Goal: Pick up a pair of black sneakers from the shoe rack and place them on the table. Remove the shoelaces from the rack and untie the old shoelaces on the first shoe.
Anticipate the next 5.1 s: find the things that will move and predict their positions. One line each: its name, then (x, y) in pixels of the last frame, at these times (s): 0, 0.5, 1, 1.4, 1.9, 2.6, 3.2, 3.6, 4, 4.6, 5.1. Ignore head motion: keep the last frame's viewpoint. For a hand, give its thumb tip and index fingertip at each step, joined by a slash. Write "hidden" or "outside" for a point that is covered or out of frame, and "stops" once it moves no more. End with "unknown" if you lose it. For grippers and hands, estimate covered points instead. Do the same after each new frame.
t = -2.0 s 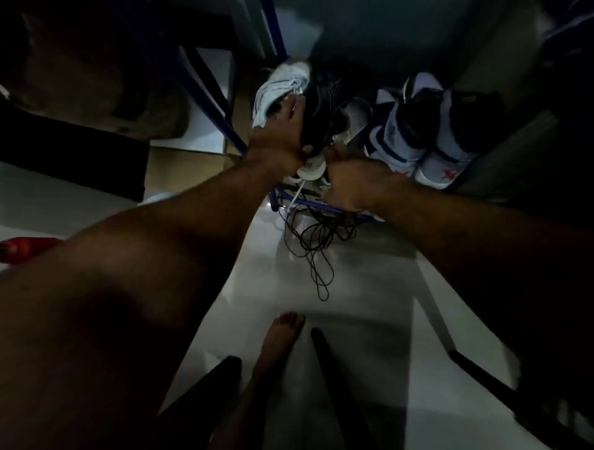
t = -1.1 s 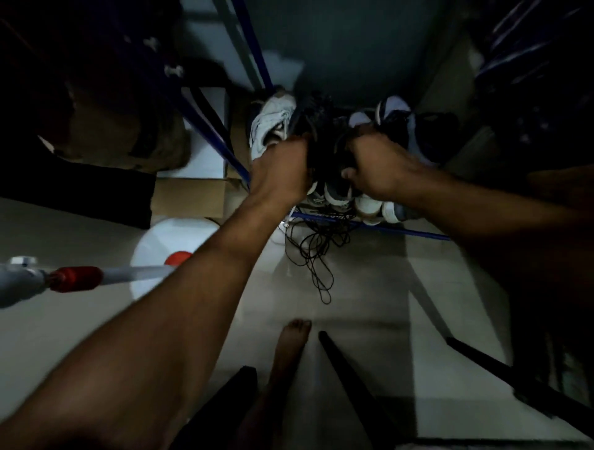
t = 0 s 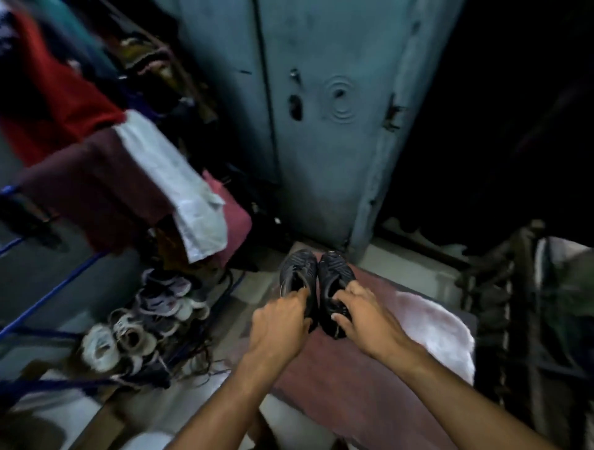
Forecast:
black sneaker: (299, 280) (379, 309) (368, 332) (362, 333) (370, 338) stops
black sneaker: (335, 286) (405, 330) (398, 348) (397, 351) (402, 355) stops
bundle of black shoelaces: (23, 218) (23, 218) (23, 218) (23, 218) (23, 218) (23, 218) (45, 215) (35, 214) (141, 195) (399, 295) (425, 407)
old black shoelace: hidden hidden (398, 341) (397, 344) hidden hidden hidden hidden hidden hidden (412, 345)
left hand: (314, 312)/(307, 293) (367, 372)/(371, 351) (343, 369)/(355, 355) (350, 379)/(358, 378) (321, 320)/(324, 311) outside outside/(6, 184) outside (65, 149)/(84, 131) (447, 271)/(445, 255) (429, 389)/(428, 374)
right hand: (333, 314)/(332, 304) (397, 358)/(392, 348) (384, 398)/(381, 387) (379, 405)/(380, 395) (321, 321)/(319, 310) (22, 266)/(38, 237) (1, 232)/(25, 204) outside (80, 162)/(63, 161) (424, 286)/(413, 282) (457, 403)/(456, 399)

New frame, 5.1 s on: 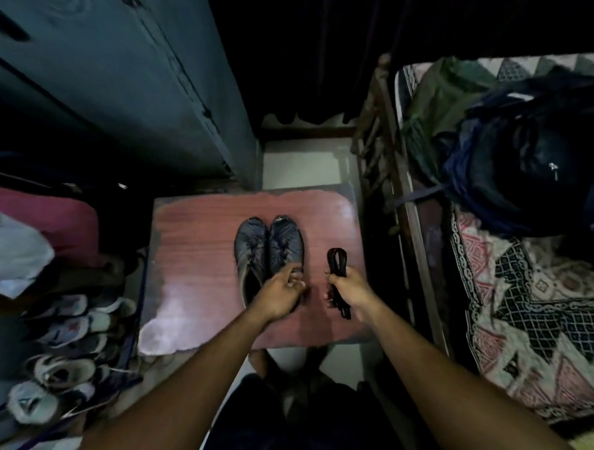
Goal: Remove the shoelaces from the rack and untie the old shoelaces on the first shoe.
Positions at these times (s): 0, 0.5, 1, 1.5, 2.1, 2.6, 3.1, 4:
black sneaker: (251, 260) (251, 260) (254, 274) (259, 317) (274, 349) (275, 387) (262, 378) (289, 326)
black sneaker: (287, 252) (287, 252) (280, 274) (288, 316) (301, 342) (290, 406) (276, 360) (255, 339)
bundle of black shoelaces: (338, 278) (327, 240) (354, 220) stops
old black shoelace: (287, 249) (287, 249) (277, 265) (284, 314) (296, 340) (284, 415) (270, 384) (251, 344)
left hand: (302, 283)/(302, 269) (265, 235)/(263, 224) (240, 253)/(238, 238) (249, 293)/(243, 270) (261, 323)/(250, 302) (276, 348)/(280, 328) (288, 344)/(290, 327) (254, 320)/(244, 298)
right hand: (329, 279)/(327, 276) (323, 246)/(333, 232) (308, 273)/(300, 260) (315, 310)/(299, 295) (330, 330)/(313, 319) (289, 410)/(301, 372) (290, 380)/(298, 354) (287, 325)/(299, 298)

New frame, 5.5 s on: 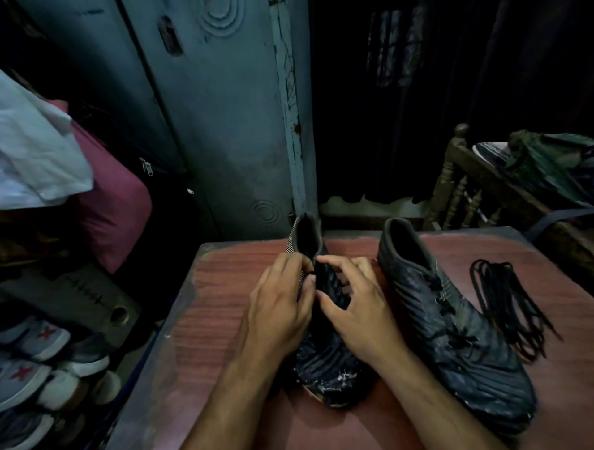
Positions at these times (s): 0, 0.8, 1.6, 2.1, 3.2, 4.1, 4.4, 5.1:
old black shoelace: (319, 289) (314, 284) (320, 288) (319, 284) (322, 288) (325, 304) (317, 296) (356, 304)
left hand: (312, 277)/(310, 272) (305, 276)/(307, 269) (313, 281)/(309, 267) (316, 276)/(312, 281) (327, 299)/(325, 303) (338, 310)/(330, 324) (315, 277)/(321, 299) (325, 290)/(312, 265)
right hand: (315, 291)/(318, 258) (317, 288)/(324, 271) (322, 278)/(322, 279) (323, 269)/(318, 279) (321, 271)/(317, 289) (309, 285)/(315, 299) (317, 303)/(319, 315) (407, 233)/(402, 230)

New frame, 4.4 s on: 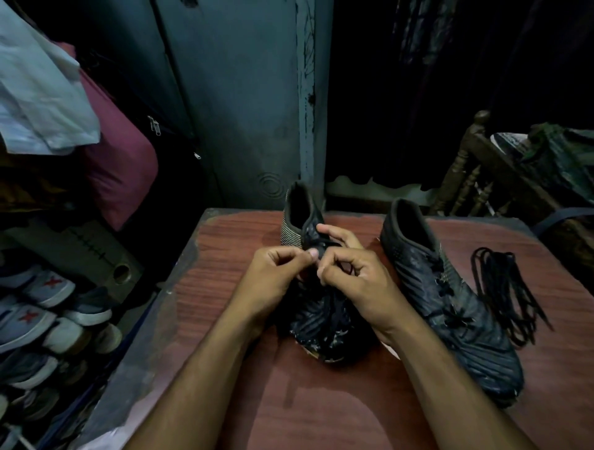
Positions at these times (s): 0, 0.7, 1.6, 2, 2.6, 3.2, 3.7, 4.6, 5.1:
old black shoelace: (318, 265) (356, 277) (318, 271) (314, 266) (317, 261) (328, 257) (315, 262) (320, 260) (325, 261)
left hand: (317, 248)/(322, 269) (326, 262)/(315, 236) (308, 245)/(308, 247) (305, 248)/(305, 243) (303, 255)/(318, 254) (329, 263)/(330, 263) (317, 244)/(320, 259) (317, 253)/(322, 258) (322, 244)/(324, 262)
right hand: (318, 271)/(318, 283) (414, 211)/(410, 208) (323, 255)/(332, 238) (317, 263)/(326, 241) (316, 250)/(316, 256) (329, 236)/(314, 254) (309, 270)/(313, 276) (320, 249)/(318, 269) (325, 259)/(336, 276)

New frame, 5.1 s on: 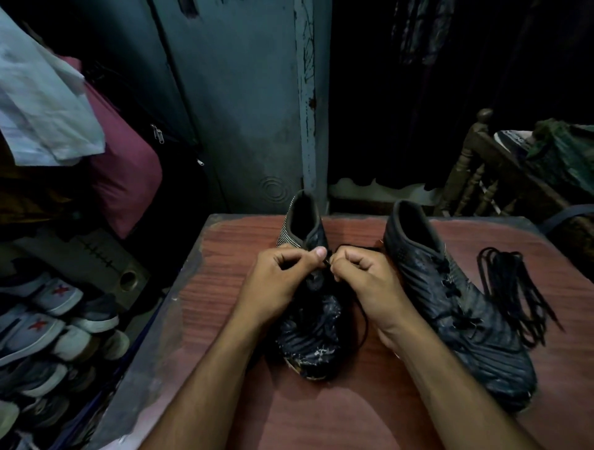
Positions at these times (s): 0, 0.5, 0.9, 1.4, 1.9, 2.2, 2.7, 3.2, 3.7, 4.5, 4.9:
old black shoelace: (329, 265) (332, 278) (357, 281) (341, 269) (263, 274) (303, 269) (312, 272) (312, 275) (317, 278) (320, 280) (312, 275)
left hand: (325, 248)/(328, 266) (342, 284)/(332, 296) (323, 251)/(316, 266) (347, 313)/(350, 264) (217, 217)/(230, 248) (296, 250)/(287, 242) (287, 271)/(308, 263) (303, 274)/(314, 264) (311, 276)/(319, 266) (308, 275)/(312, 266) (299, 270)/(309, 261)
right hand: (329, 263)/(340, 280) (320, 258)/(329, 279) (375, 233)/(365, 252) (351, 227)/(350, 241) (323, 259)/(325, 258) (317, 275)/(314, 263) (320, 273)/(316, 260) (318, 278)/(318, 262) (331, 295)/(318, 269) (326, 286)/(327, 277) (314, 276)/(319, 273)

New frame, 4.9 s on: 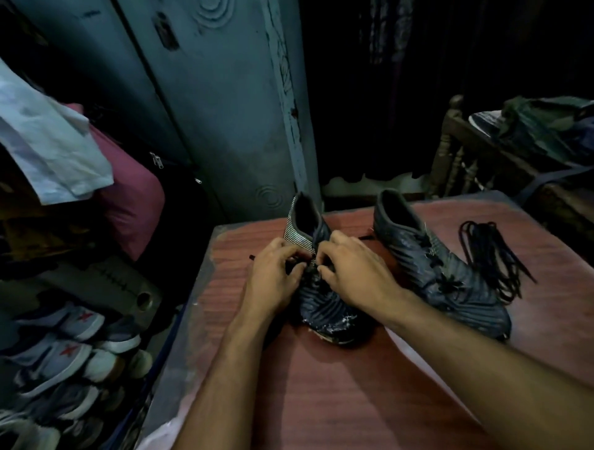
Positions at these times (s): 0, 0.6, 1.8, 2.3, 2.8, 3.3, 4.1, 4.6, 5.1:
black sneaker: (317, 276) (325, 270) (324, 266) (322, 264) (328, 266) (324, 256) (323, 256) (327, 254) (328, 258)
old black shoelace: (314, 265) (325, 257) (321, 253) (321, 250) (325, 254) (325, 250) (341, 248) (327, 253) (324, 255)
left hand: (301, 264)/(309, 254) (315, 256)/(319, 243) (318, 257)/(322, 242) (319, 255)/(318, 250) (329, 263)/(327, 244) (320, 251)/(323, 245) (315, 256)/(321, 241) (327, 259)/(323, 260) (322, 257)/(325, 241)
right hand: (315, 266)/(319, 263) (336, 252)/(333, 255) (327, 255)/(324, 254) (321, 262)/(323, 252) (327, 257)/(326, 253) (328, 253)/(328, 253) (326, 254)/(329, 256) (324, 264)/(321, 247) (327, 256)/(331, 256)

